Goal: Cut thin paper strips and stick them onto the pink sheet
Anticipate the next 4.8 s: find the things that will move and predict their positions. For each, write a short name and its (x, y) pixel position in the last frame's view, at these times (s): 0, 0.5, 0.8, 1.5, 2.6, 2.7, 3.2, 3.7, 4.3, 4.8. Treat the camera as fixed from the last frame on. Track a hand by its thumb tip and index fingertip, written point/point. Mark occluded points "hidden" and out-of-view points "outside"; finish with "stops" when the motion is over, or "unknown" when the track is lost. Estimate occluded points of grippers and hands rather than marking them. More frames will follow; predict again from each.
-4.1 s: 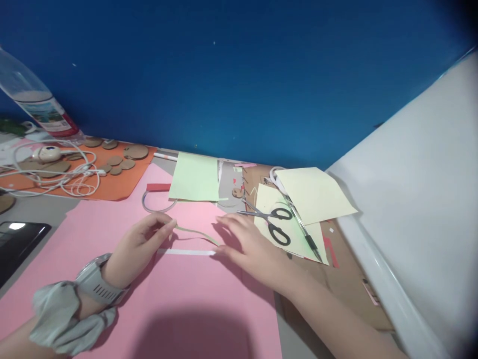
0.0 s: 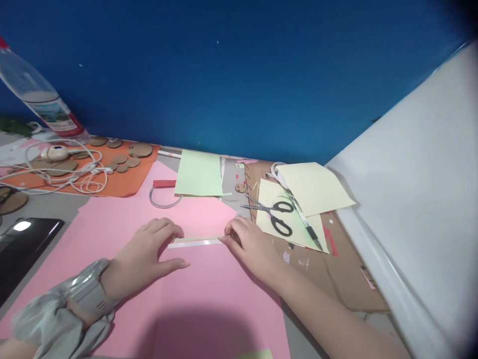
pink sheet with tape and yellow border: (204, 293) (204, 293) (204, 293) (207, 306) (210, 300) (210, 300) (206, 290) (208, 287) stops
left hand: (189, 261)/(182, 239) (185, 248)/(181, 233) (192, 251)/(182, 230) (196, 266)/(188, 231) unknown
right hand: (225, 235)/(228, 239) (226, 236)/(224, 233) (222, 239)/(217, 236) (200, 262)/(200, 260) (200, 258)/(189, 260) (200, 256)/(190, 257) (193, 259)/(195, 230) (189, 264)/(195, 223) (197, 251)/(205, 211) (306, 210)/(306, 182)

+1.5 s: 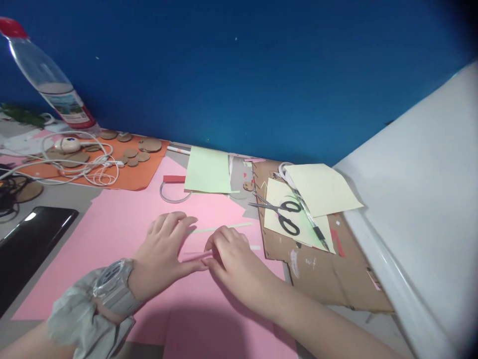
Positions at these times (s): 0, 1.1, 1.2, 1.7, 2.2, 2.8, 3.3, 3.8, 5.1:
pale yellow paper sheet: (324, 188) (324, 188) (324, 188) (324, 188) (324, 188) (324, 188) (324, 188) (321, 187) (205, 186)
pink sheet with tape and yellow border: (218, 299) (220, 293) (220, 293) (215, 285) stops
right hand: (211, 256)/(210, 254) (212, 252)/(201, 254) (212, 250)/(202, 251) (204, 253)/(204, 226) (200, 258)/(205, 219) (208, 245)/(215, 207) (313, 210)/(314, 183) (338, 188)/(356, 184) (221, 222)/(215, 209)

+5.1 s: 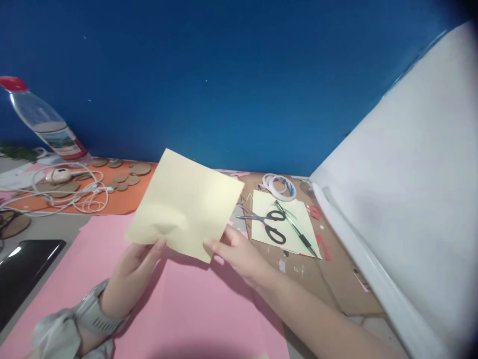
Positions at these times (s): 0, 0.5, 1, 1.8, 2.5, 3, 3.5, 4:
pale yellow paper sheet: (187, 205) (201, 228) (206, 213) (206, 217) (205, 225) stops
left hand: (166, 243)/(175, 229) (169, 239)/(176, 231) (173, 238)/(165, 245) (176, 240)/(165, 249) (173, 240)/(174, 232) (178, 227)/(169, 234) stops
right hand: (204, 239)/(200, 226) (230, 223)/(222, 220) (230, 224)/(229, 223) (232, 224)/(233, 226) (234, 226)/(234, 230) (234, 228)/(233, 227) (234, 228)/(237, 229) (233, 228)/(240, 230)

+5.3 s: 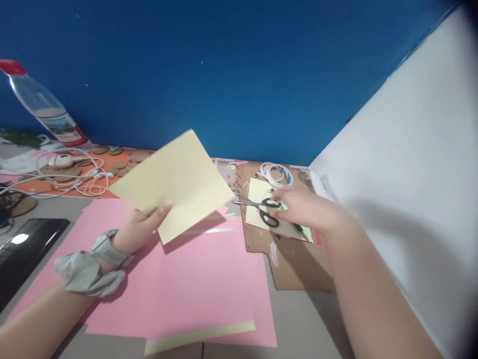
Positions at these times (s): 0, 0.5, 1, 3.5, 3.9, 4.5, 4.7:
black-handled scissors: (258, 206) (257, 206) (243, 178) (210, 216) stops
pale yellow paper sheet: (176, 185) (188, 171) (176, 175) (125, 190) (127, 191) (131, 192) (134, 192)
left hand: (170, 207)/(171, 215) (198, 194)/(197, 189) (189, 201)/(195, 216) (199, 205)/(201, 225) (200, 204)/(200, 226) (200, 202)/(202, 223) (197, 201)/(201, 228)
right hand: (272, 208)/(270, 203) (277, 208)/(275, 208) (235, 188)/(228, 182) (205, 235)/(208, 236) (204, 234)/(208, 236) (203, 231)/(208, 237) (202, 229)/(208, 238)

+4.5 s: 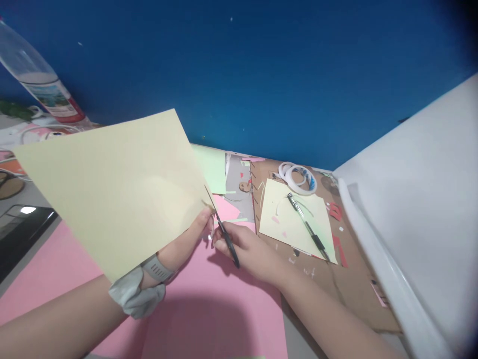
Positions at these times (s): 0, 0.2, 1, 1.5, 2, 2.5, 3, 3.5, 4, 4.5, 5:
right hand: (213, 241)/(216, 247) (212, 240)/(216, 248) (212, 237)/(219, 249) (211, 238)/(223, 250) (211, 237)/(224, 250) (211, 237)/(222, 250) (212, 237)/(222, 250) (212, 235)/(219, 250) (212, 234)/(227, 250) (212, 234)/(218, 251) (212, 235)/(220, 251)

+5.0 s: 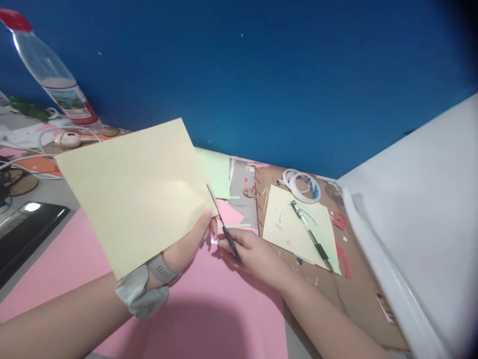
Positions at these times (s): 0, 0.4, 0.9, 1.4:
black-handled scissors: (223, 225) (245, 208) (284, 206) (304, 200)
pale yellow paper sheet: (139, 191) (139, 193) (203, 201) (210, 197)
left hand: (210, 208)/(213, 237) (211, 205)/(210, 237) (233, 246)/(232, 260) (224, 222)/(221, 254)
right hand: (217, 239)/(224, 255) (240, 215)/(229, 228) (252, 210)/(252, 210) (269, 200)/(268, 200)

